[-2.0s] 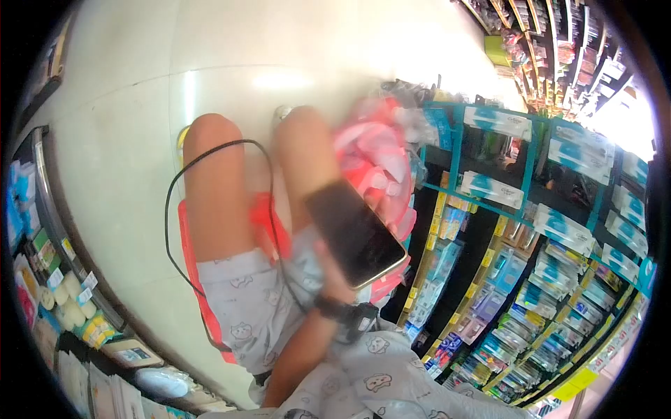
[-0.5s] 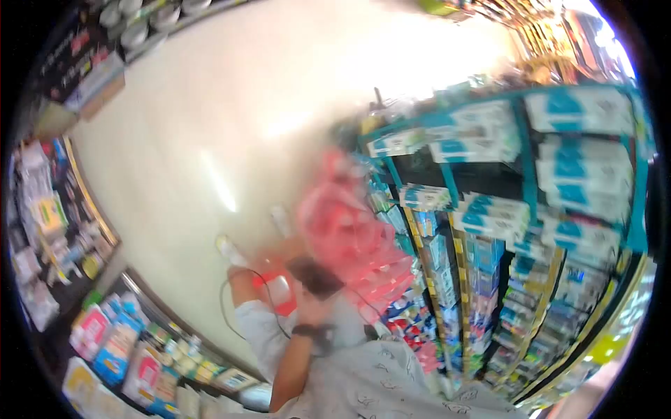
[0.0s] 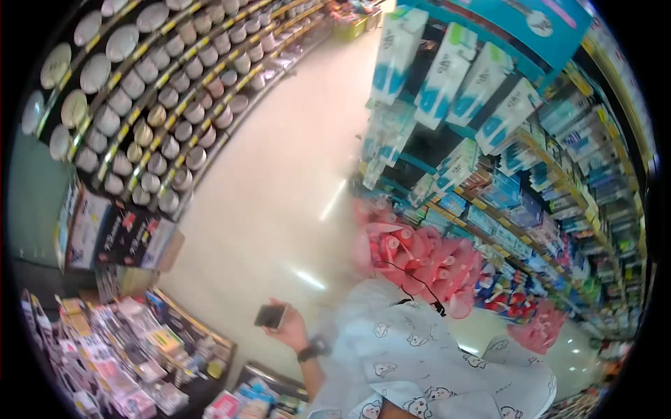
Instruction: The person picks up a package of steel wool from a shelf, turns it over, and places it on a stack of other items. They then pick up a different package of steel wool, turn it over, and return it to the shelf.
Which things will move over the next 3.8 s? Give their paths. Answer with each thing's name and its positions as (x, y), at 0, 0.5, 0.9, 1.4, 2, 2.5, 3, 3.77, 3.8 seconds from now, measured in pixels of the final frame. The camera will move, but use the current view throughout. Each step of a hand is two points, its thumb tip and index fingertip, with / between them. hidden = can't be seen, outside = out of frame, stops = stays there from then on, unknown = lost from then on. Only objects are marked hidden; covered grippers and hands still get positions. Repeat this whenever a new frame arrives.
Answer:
black smartphone: (270, 315) (264, 268) (415, 192) (508, 65) outside hidden hidden hidden hidden
left hand: (263, 325)/(270, 300) (253, 280)/(266, 247) (438, 219)/(426, 167) (392, 137)/(392, 120) (319, 169)/(332, 151) (313, 133)/(322, 135) (370, 161)/(380, 163) (390, 257)/(392, 263) (390, 265)/(392, 271)

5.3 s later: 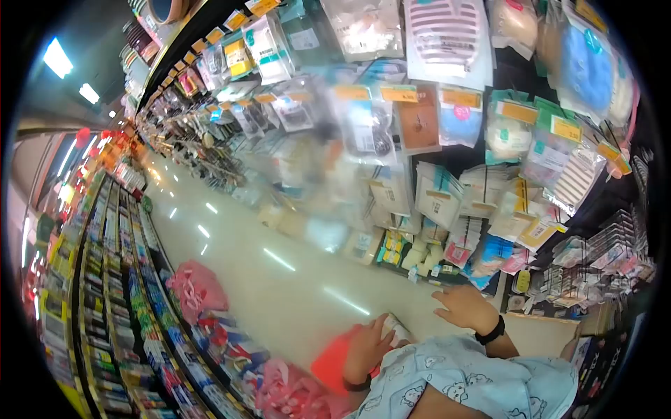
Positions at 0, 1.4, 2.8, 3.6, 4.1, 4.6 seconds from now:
large steel wool pack with blue label: hidden hidden (326, 126) (319, 149) (384, 243) (476, 358)
left hand: (393, 334)/(386, 316) (313, 138)/(319, 133) (308, 141)/(317, 141) (293, 175)/(307, 172) (346, 248)/(355, 249) (439, 332)/(444, 332)
right hand: (436, 314)/(437, 299) (319, 141)/(334, 121) (315, 145)/(317, 146) (314, 184)/(316, 185) (367, 286)/(371, 288) (435, 372)/(435, 382)

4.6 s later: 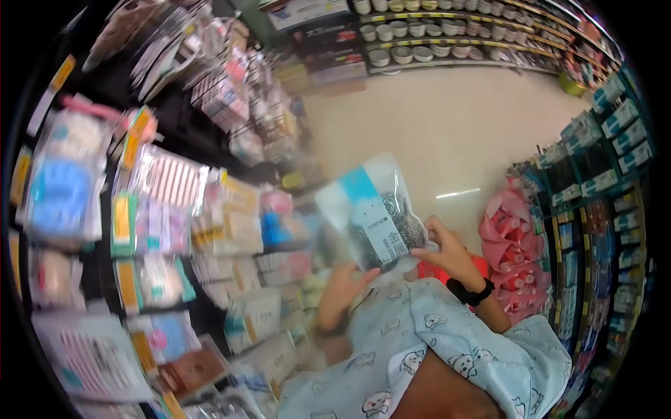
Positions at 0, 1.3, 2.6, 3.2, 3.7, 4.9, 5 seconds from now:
large steel wool pack with blue label: (375, 217) (372, 33) outside outside outside stops
left hand: (373, 271)/(369, 263) (373, 25)/(370, 29) outside outside outside (312, 17)/(309, 20) (316, 19)/(311, 23)
right hand: (414, 248)/(423, 236) (386, 17)/(386, 19) outside outside outside (308, 7)/(307, 10) (311, 14)/(310, 17)

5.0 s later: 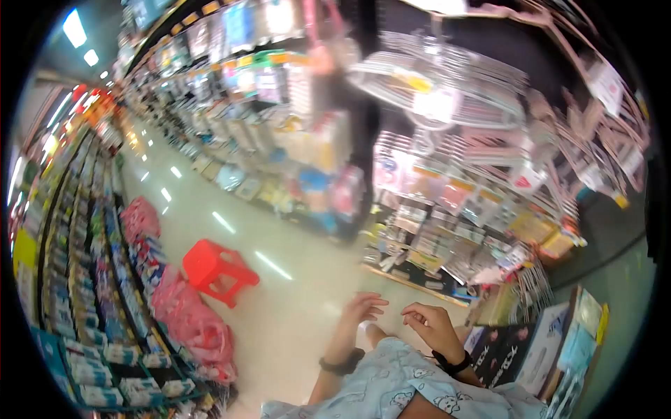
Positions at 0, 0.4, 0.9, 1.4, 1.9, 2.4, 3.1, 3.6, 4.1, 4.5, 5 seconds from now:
left hand: (368, 303)/(380, 298) (271, 252)/(280, 246) (245, 205)/(254, 203) (206, 157)/(212, 156) (181, 157)/(185, 155) (171, 128)/(174, 128) (182, 98)/(187, 96) (188, 95)/(192, 94) (182, 101)/(184, 101) (179, 105)/(181, 103) (181, 112)/(181, 113)
right hand: (410, 318)/(407, 313) (318, 234)/(317, 230) (268, 203)/(267, 201) (226, 151)/(227, 151) (196, 150)/(197, 152) (182, 124)/(183, 124) (184, 100)/(189, 95) (183, 101)/(189, 94) (183, 96)/(186, 95) (177, 96)/(179, 97) (183, 106)/(184, 107)

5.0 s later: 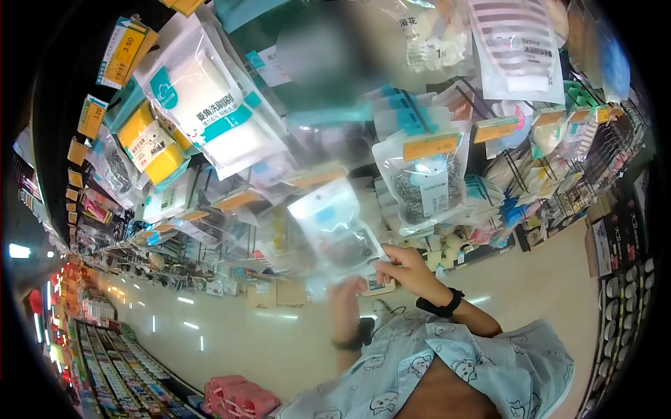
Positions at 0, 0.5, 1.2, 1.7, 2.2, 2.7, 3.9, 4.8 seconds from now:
small steel wool pack with white top: (339, 233) (294, 230) (293, 216) (282, 216) (272, 218) (262, 205) (271, 189) (271, 189)
large steel wool pack with blue label: hidden hidden hidden hidden hidden hidden (368, 154) (351, 200)
left hand: (354, 280)/(359, 283) (318, 271)/(319, 266) (288, 252)/(291, 249) (280, 235)/(274, 222) (285, 242)/(275, 225) (278, 231)/(266, 218) (317, 210)/(329, 197) (345, 247)/(344, 235)
right hand: (376, 264)/(373, 265) (335, 255)/(345, 260) (314, 244)/(314, 246) (307, 236)/(308, 223) (268, 198)/(270, 189) (264, 179)/(268, 170) (372, 178)/(366, 170) (378, 237)/(382, 225)

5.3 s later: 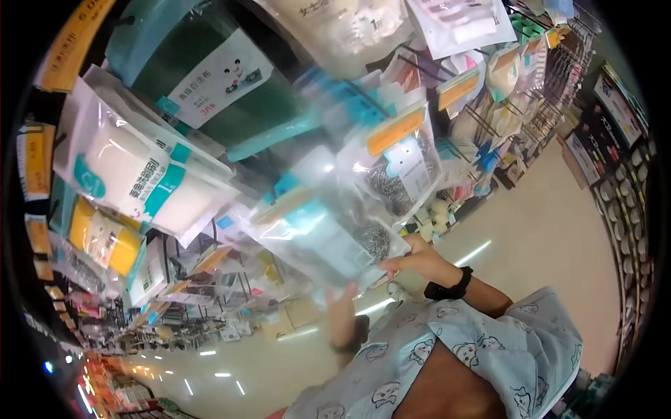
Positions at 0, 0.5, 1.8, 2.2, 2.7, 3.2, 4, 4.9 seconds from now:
large steel wool pack with blue label: (327, 228) (442, 251) hidden hidden hidden hidden hidden hidden
left hand: (352, 284)/(337, 274) (425, 306)/(413, 284) (647, 221)/(643, 220) unknown
right hand: (385, 265)/(382, 261) (486, 285)/(485, 283) unknown

